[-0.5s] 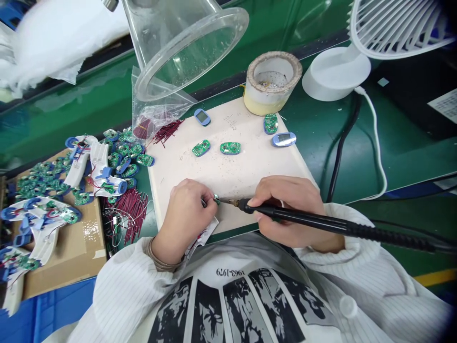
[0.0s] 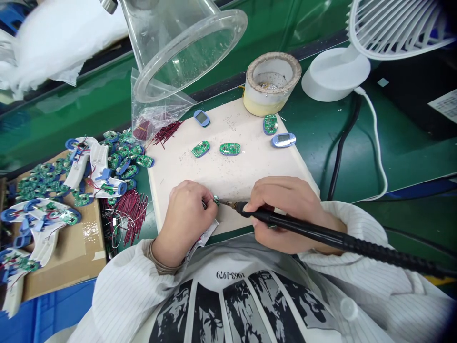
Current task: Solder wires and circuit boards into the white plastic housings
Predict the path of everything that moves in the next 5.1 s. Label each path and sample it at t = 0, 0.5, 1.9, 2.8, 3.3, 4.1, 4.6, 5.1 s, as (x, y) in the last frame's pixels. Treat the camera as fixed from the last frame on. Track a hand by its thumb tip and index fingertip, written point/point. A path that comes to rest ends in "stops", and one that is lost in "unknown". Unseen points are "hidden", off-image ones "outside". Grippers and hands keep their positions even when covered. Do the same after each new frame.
black soldering iron: (275, 219) (284, 229) (215, 198) (234, 181) (201, 188) (199, 191) (203, 192) (205, 196)
white plastic housing with wires: (204, 234) (205, 235) (201, 242) (172, 210) (177, 210) (168, 213) (172, 202) (171, 202)
green circuit board in blue casing: (215, 200) (216, 200) (198, 214) (190, 194) (187, 198) (186, 194) (186, 191) (187, 198)
left hand: (207, 202)/(211, 206) (207, 202)/(211, 206) (202, 207)/(206, 205) (171, 223)/(169, 200) (174, 223)/(172, 204) (169, 204)/(173, 201) (176, 218)/(178, 220) (186, 218)/(192, 216)
right hand: (263, 214)/(253, 217) (268, 220)/(260, 228) (218, 211)/(201, 209) (226, 195)/(210, 189) (196, 207)/(184, 195) (191, 204)/(184, 194) (192, 200)/(190, 196) (197, 203)/(193, 199)

